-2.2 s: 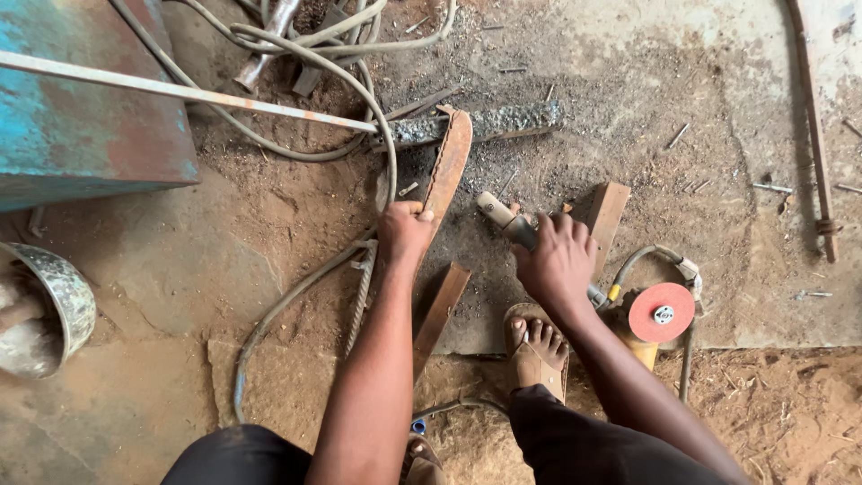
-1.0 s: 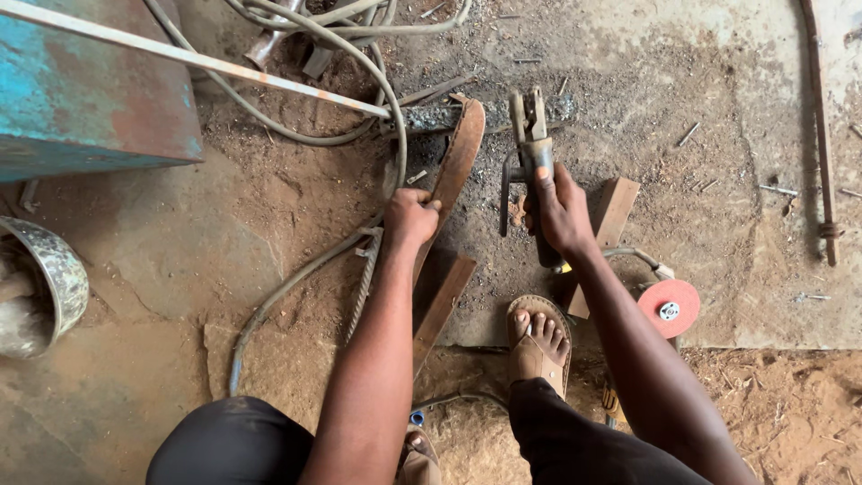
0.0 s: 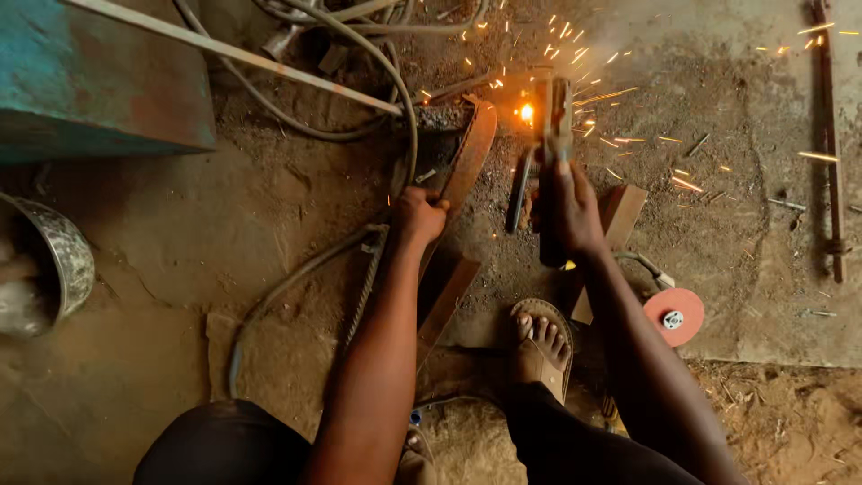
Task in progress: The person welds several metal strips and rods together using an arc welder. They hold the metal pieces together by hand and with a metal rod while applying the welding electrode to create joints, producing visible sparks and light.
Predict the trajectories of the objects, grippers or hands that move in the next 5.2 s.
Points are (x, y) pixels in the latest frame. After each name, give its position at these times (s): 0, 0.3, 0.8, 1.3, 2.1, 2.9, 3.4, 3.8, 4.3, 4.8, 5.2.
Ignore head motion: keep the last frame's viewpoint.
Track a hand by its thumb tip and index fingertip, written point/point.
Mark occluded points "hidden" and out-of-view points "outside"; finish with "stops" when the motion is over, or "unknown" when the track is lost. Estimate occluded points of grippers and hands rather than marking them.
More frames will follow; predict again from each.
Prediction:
welding electrode holder: (554, 155) (530, 141) (521, 144) (525, 141) (523, 138) (524, 137) (526, 136) (524, 135) (527, 135) stops
right hand: (561, 166)/(542, 165) (536, 142)/(523, 156) (525, 145)/(516, 158) (529, 141)/(518, 157) (529, 141)/(519, 147) (530, 140)/(522, 153) (527, 139)/(522, 154) (526, 137)/(525, 153) (530, 139)/(525, 152) stops

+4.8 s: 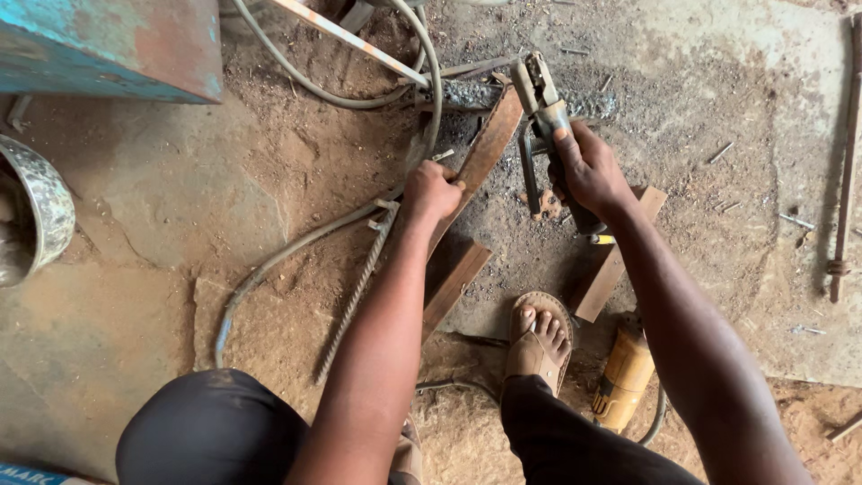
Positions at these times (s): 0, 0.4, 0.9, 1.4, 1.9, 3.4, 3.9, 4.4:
rusty curved metal blade pieces: (482, 152) (485, 154) (516, 145) (514, 145) (514, 144) (575, 207) (554, 209) (548, 208)
welding electrode holder: (555, 127) (560, 127) (608, 129) (588, 123) (590, 120) (603, 233) stops
left hand: (460, 186)/(453, 185) (461, 188)/(454, 188) (493, 177)/(484, 178) (488, 178)/(482, 178) (490, 177)/(482, 177) (516, 255)/(512, 252) (502, 259)/(495, 247) (513, 234)/(510, 224)
right hand: (561, 131)/(553, 144) (565, 136)/(555, 146) (616, 129)/(598, 138) (595, 123)/(585, 138) (597, 118)/(588, 141) (572, 213)/(561, 201) (541, 222)/(538, 216) (531, 221)/(532, 213)

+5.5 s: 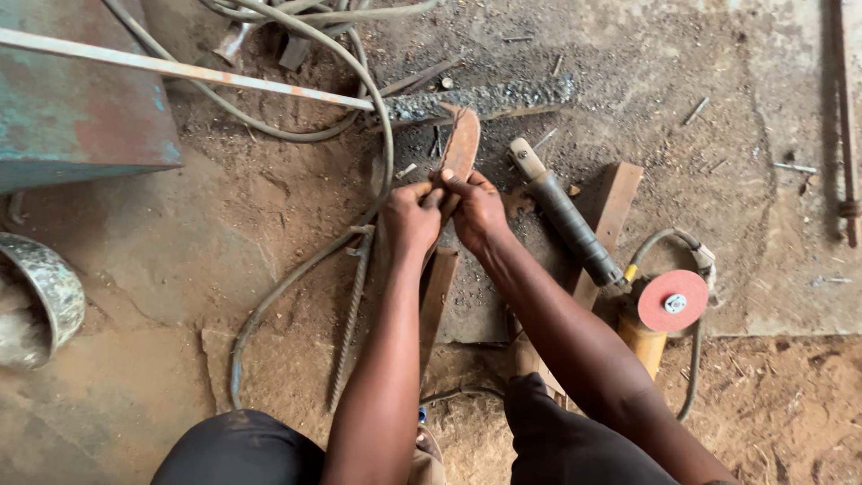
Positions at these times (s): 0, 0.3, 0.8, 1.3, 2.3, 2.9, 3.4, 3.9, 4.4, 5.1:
welding electrode holder: (558, 209) (558, 209) (550, 202) (523, 145) (529, 154) (507, 149) (502, 151) (502, 153) (501, 155) (526, 150)
right hand: (449, 173)/(443, 171) (451, 163)/(450, 164) (531, 197)/(564, 162) (522, 166)/(536, 155) (536, 160)/(521, 168) (512, 153)/(501, 168) (504, 154)/(494, 163) (503, 154)/(490, 163) (502, 152)/(491, 166) (539, 161)/(520, 166)

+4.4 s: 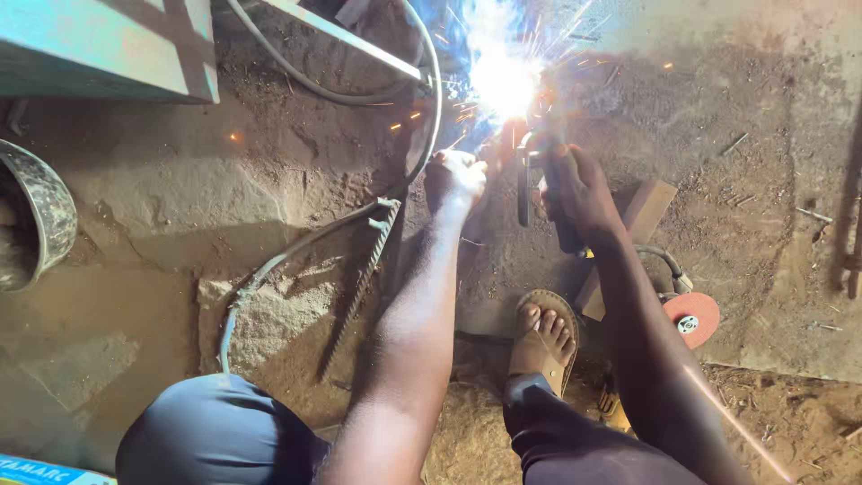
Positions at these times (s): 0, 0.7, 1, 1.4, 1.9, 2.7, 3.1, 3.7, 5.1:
rusty curved metal blade pieces: (497, 151) (496, 150) (496, 154) (491, 168) (492, 167) (499, 158) stops
welding electrode holder: (555, 151) (581, 150) (590, 180) (589, 213) (578, 220) (588, 226) (588, 226) (588, 226) (589, 186)
left hand: (484, 165)/(476, 164) (484, 167)/(476, 172) (485, 167)/(475, 169) (470, 182)/(466, 178) (473, 174)/(472, 169) (472, 177)/(471, 169) (485, 190)/(478, 176) (483, 183)/(480, 175) (475, 178)/(472, 174)
right hand: (560, 147)/(542, 159) (596, 163)/(571, 166) (599, 191)/(579, 203) (586, 226)/(603, 222) (571, 230)/(596, 217) (490, 175)/(488, 175) (491, 173)/(487, 172) (489, 173)/(489, 162) (588, 198)/(598, 183)

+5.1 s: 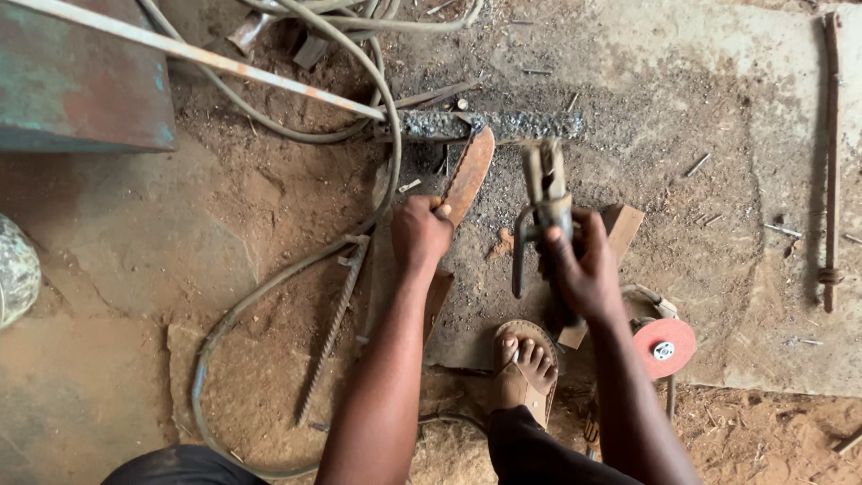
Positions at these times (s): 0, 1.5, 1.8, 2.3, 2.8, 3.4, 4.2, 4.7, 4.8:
rusty curved metal blade pieces: (461, 190) (459, 186) (457, 187) (458, 186) (458, 185) (467, 186) (480, 186) (463, 175) (458, 176)
welding electrode holder: (551, 218) (527, 186) (524, 185) (525, 181) (527, 181) (572, 222) (583, 246) stops
left hand: (442, 211)/(439, 207) (445, 208)/(437, 205) (445, 210)/(439, 207) (442, 213)/(435, 204) (441, 212)/(432, 200) (451, 207)/(443, 203) (460, 213)/(459, 208) (445, 202)/(442, 193) (437, 210)/(430, 201)
right hand: (550, 232)/(560, 215) (530, 177)/(517, 171) (525, 179)/(518, 182) (526, 173)/(517, 181) (529, 175)/(518, 162) (567, 234)/(586, 228) (485, 198)/(475, 194) (462, 191)/(456, 189) (459, 188)/(453, 187)

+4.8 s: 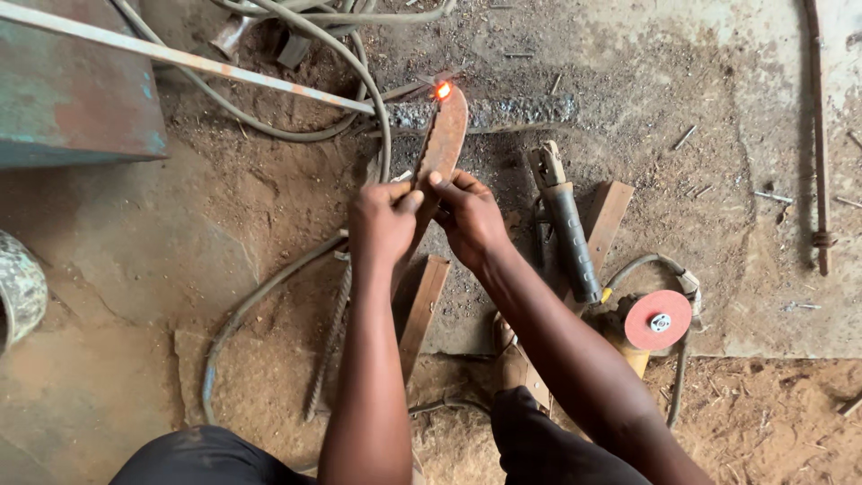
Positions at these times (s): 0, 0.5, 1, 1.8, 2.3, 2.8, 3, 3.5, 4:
rusty curved metal blade pieces: (436, 163) (463, 210) (484, 231) (443, 165) (449, 173) stops
welding electrode holder: (564, 221) (564, 221) (564, 221) (552, 209) (538, 182) (509, 160) (505, 160) (505, 164) (505, 168)
left hand: (419, 198)/(411, 190) (435, 254)/(431, 247) (449, 273)/(450, 259) (433, 182)/(434, 192) (431, 189)/(432, 195) (437, 195)/(432, 194) (439, 196)/(435, 196) (438, 194)/(429, 187) (438, 195)/(428, 186)
right hand: (439, 175)/(433, 174) (460, 232)/(442, 214) (473, 252)/(460, 240) (545, 240)/(577, 211) (541, 201)/(543, 178) (518, 169)/(512, 149) (513, 168)/(511, 146) (514, 173)/(510, 150) (513, 170)/(504, 153)

